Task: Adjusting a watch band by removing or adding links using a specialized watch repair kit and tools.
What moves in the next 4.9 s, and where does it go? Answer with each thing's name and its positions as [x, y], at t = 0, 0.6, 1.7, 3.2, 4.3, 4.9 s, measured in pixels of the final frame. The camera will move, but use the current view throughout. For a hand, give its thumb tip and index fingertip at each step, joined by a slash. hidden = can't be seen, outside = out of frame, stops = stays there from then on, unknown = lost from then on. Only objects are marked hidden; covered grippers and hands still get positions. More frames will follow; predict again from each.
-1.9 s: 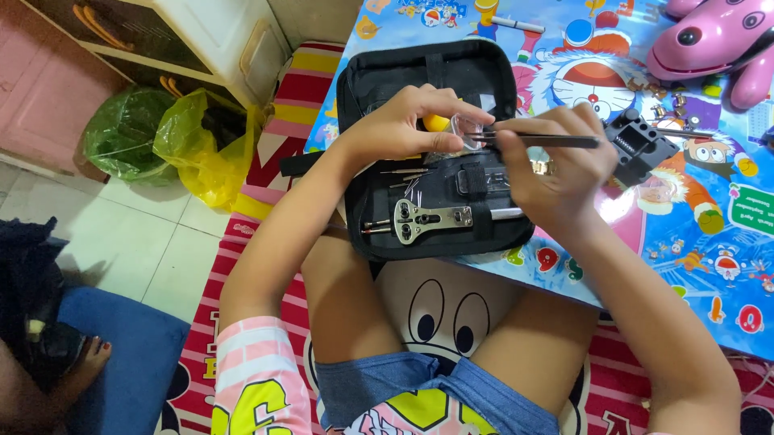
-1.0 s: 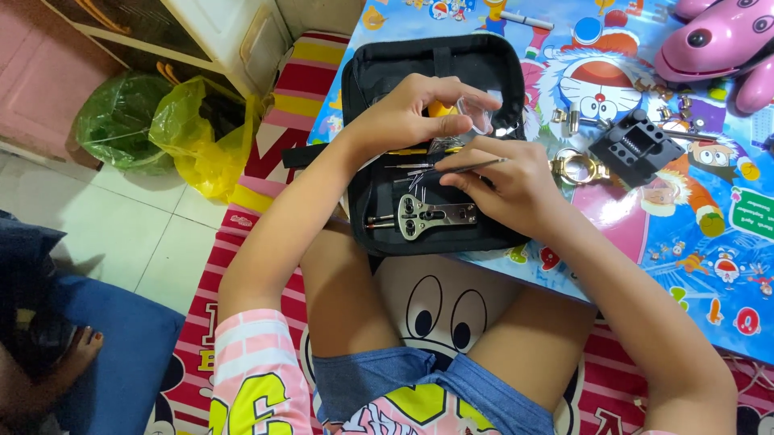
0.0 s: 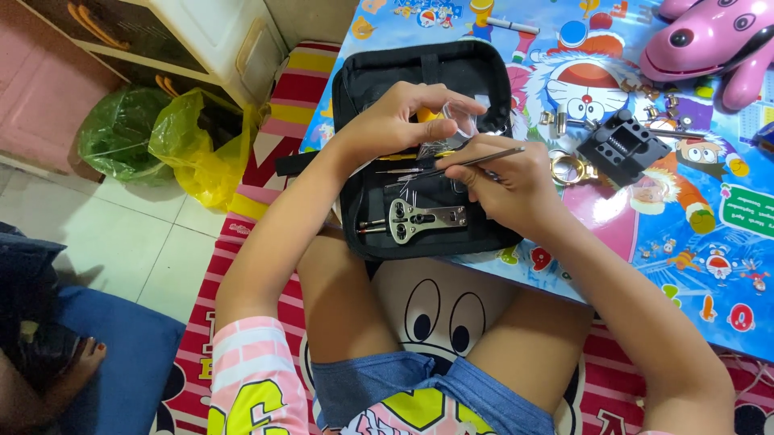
metal tweezers: [466, 163] [579, 95] [529, 161] [446, 187] [555, 124] [506, 141]
small clear zip bag: [456, 123] [458, 121] [458, 130] [458, 127] [458, 136] [455, 139]
left hand: [459, 134]/[478, 113] [462, 131]/[483, 110] [458, 142]/[478, 117] [460, 142]/[479, 116] [457, 157]/[481, 126] [457, 168]/[482, 138]
right hand: [451, 172]/[445, 167] [571, 85]/[535, 98] [482, 162]/[481, 161] [430, 186]/[432, 188] [506, 114]/[516, 117] [470, 151]/[469, 138]

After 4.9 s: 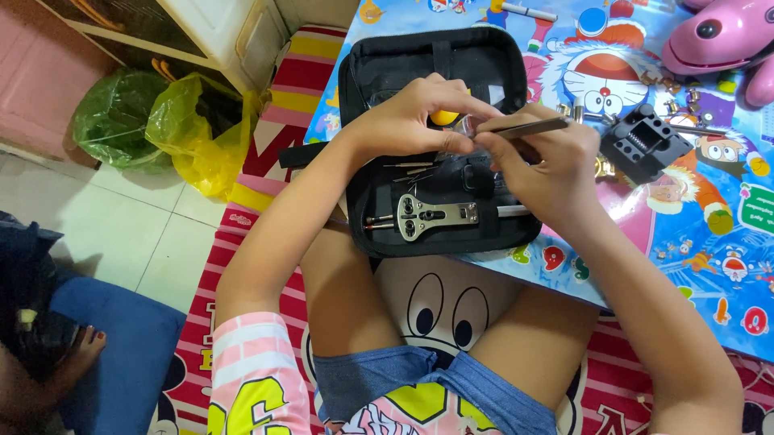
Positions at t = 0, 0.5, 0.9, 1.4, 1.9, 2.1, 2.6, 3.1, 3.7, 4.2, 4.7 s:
metal tweezers: [520, 129] [514, 163] [492, 160] [566, 112] [509, 197] [488, 227] [440, 298] [450, 286] [478, 228] [514, 203] [511, 215]
small clear zip bag: [467, 127] [471, 109] [470, 110] [469, 117] [473, 129] [471, 140] [470, 150] [469, 153] [470, 148] [476, 141] [455, 147]
small clear plastic parts box: [481, 176] [481, 176] [481, 176] [481, 176] [481, 176] [481, 176] [481, 176] [481, 176] [481, 176] [496, 194] [497, 196]
metal watch case wrench: [439, 215] [439, 215] [439, 215] [439, 215] [432, 228] [431, 243] [427, 255] [424, 255] [421, 223] [430, 225] [430, 225]
left hand: [467, 157]/[494, 127] [473, 119]/[494, 94] [473, 121]/[492, 96] [474, 126]/[489, 103] [474, 142]/[492, 122] [472, 156]/[489, 133] [471, 168]/[489, 145] [474, 172]/[488, 146] [473, 164]/[490, 144] [475, 156]/[494, 135] [466, 138]/[488, 139]
right hand: [482, 140]/[482, 126] [478, 176]/[485, 175] [474, 161]/[482, 168] [541, 139]/[532, 124] [458, 269]/[455, 226] [456, 254]/[464, 262] [460, 287]/[449, 262] [471, 276]/[455, 265] [468, 229]/[454, 217] [532, 216]/[528, 188] [526, 215]/[527, 189]

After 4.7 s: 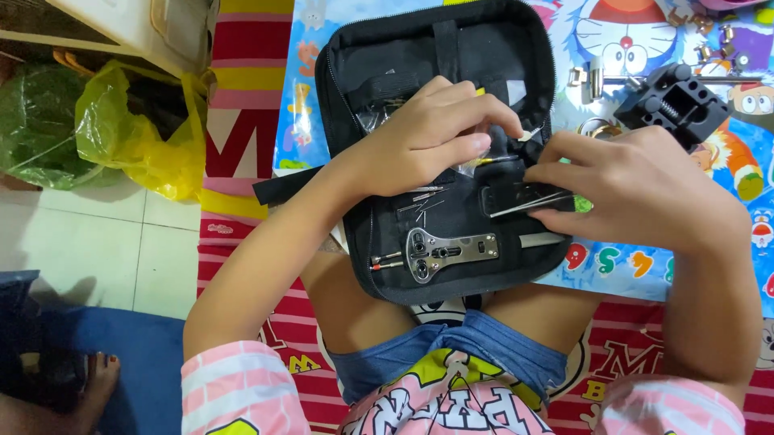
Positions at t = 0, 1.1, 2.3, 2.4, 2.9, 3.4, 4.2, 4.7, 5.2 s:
metal tweezers: [532, 204] [597, 179] [613, 170] [611, 170] [593, 190] [543, 216] [550, 206] [543, 205] [533, 196]
small clear plastic parts box: [520, 197] [579, 169] [601, 152] [600, 152] [579, 175] [536, 201] [548, 195] [545, 198] [537, 194]
left hand: [483, 143]/[511, 140] [481, 145]/[512, 140] [458, 209]/[472, 217] [460, 211]/[479, 214] [463, 216]/[483, 225] [461, 196]/[456, 196] [452, 204]/[502, 199] [461, 204]/[487, 202] [485, 194]/[484, 198]
right hand: [549, 203]/[549, 171] [610, 185]/[602, 145] [633, 168]/[621, 126] [632, 169]/[624, 128] [618, 188]/[607, 151] [569, 217]/[567, 175] [573, 213]/[575, 170] [565, 211]/[572, 177] [559, 207]/[560, 168]

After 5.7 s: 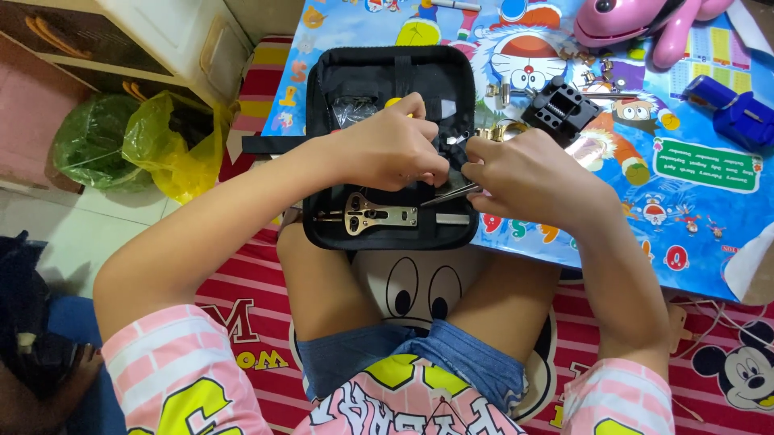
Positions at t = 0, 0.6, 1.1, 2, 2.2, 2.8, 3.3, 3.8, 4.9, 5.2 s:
metal tweezers: [451, 195] [452, 180] [462, 157] [433, 103] [434, 106] [504, 65] [518, 65] [491, 57] [446, 102] [458, 102]
small clear zip bag: hidden hidden [359, 122] [406, 29] [406, 25] [408, 16] [409, 7] outside outside [361, 8]
small clear plastic parts box: [457, 179] [442, 184] [430, 188] stops
left hand: [420, 171]/[424, 182] [439, 176]/[443, 173] [389, 143]/[389, 74] [403, 18]/outside outside [462, 0]/outside [434, 20]/outside [419, 4]/outside outside [358, 20]/outside
right hand: [478, 195]/[486, 178] [450, 197]/[457, 177] [453, 173]/[449, 156] [419, 131]/[426, 127] [412, 150]/[426, 124] [503, 67]/[493, 77] [505, 80]/[505, 71] [476, 90]/[471, 82] [433, 104]/[418, 91] [439, 102]/[421, 112]

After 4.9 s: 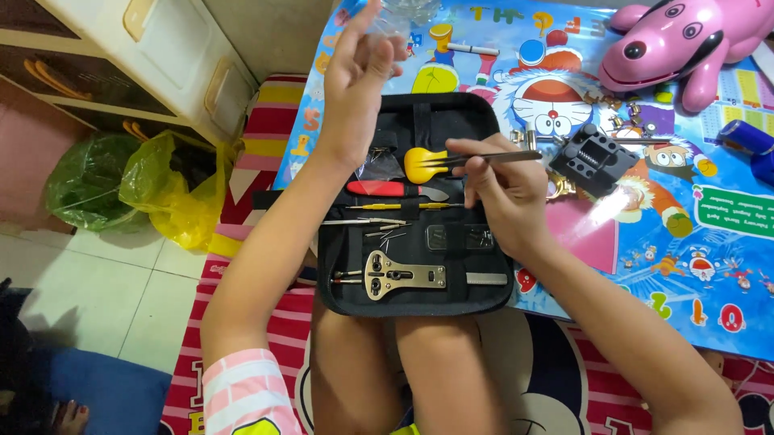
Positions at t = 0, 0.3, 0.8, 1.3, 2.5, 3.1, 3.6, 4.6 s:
metal tweezers: [484, 158] [495, 157] [467, 190] [447, 204] [561, 126] [507, 150] [527, 179] [491, 179]
small clear zip bag: [387, 30] [391, 61] [398, 87] [403, 93] [444, 139] [442, 151] [418, 121] [427, 126]
left hand: [387, 52]/[378, 5] [389, 73]/[397, 46] [400, 98]/[399, 56] [407, 111]/[407, 66] [441, 165]/[452, 116] [445, 175]/[456, 131] [416, 134]/[427, 94] [425, 146]/[434, 102]
right hand: [470, 160]/[452, 146] [475, 157]/[454, 165] [454, 197]/[443, 199] [441, 208]/[433, 205] [564, 118]/[555, 120] [476, 150]/[471, 151] [503, 175]/[496, 182] [464, 178]/[463, 181]

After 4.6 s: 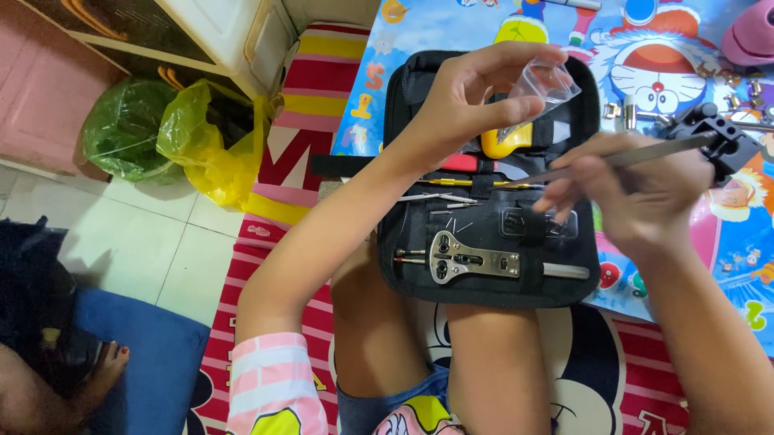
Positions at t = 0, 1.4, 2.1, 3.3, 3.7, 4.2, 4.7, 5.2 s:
metal tweezers: [611, 162] [675, 119] [661, 127] [526, 224] [522, 212] [518, 214] [519, 204] [526, 203]
small clear zip bag: [542, 91] [550, 97] [562, 127] [545, 93] stops
left hand: [534, 116]/[557, 59] [541, 124]/[567, 72] [552, 157]/[580, 107] [543, 114]/[567, 63] [544, 116]/[567, 67] [542, 123]/[567, 73] stops
right hand: [573, 159]/[571, 162] [683, 108]/[647, 116] [614, 115]/[610, 120] [499, 234]/[493, 221] [504, 225]/[496, 215] [500, 226]/[493, 215] [503, 219]/[496, 209] [508, 220]/[503, 212]

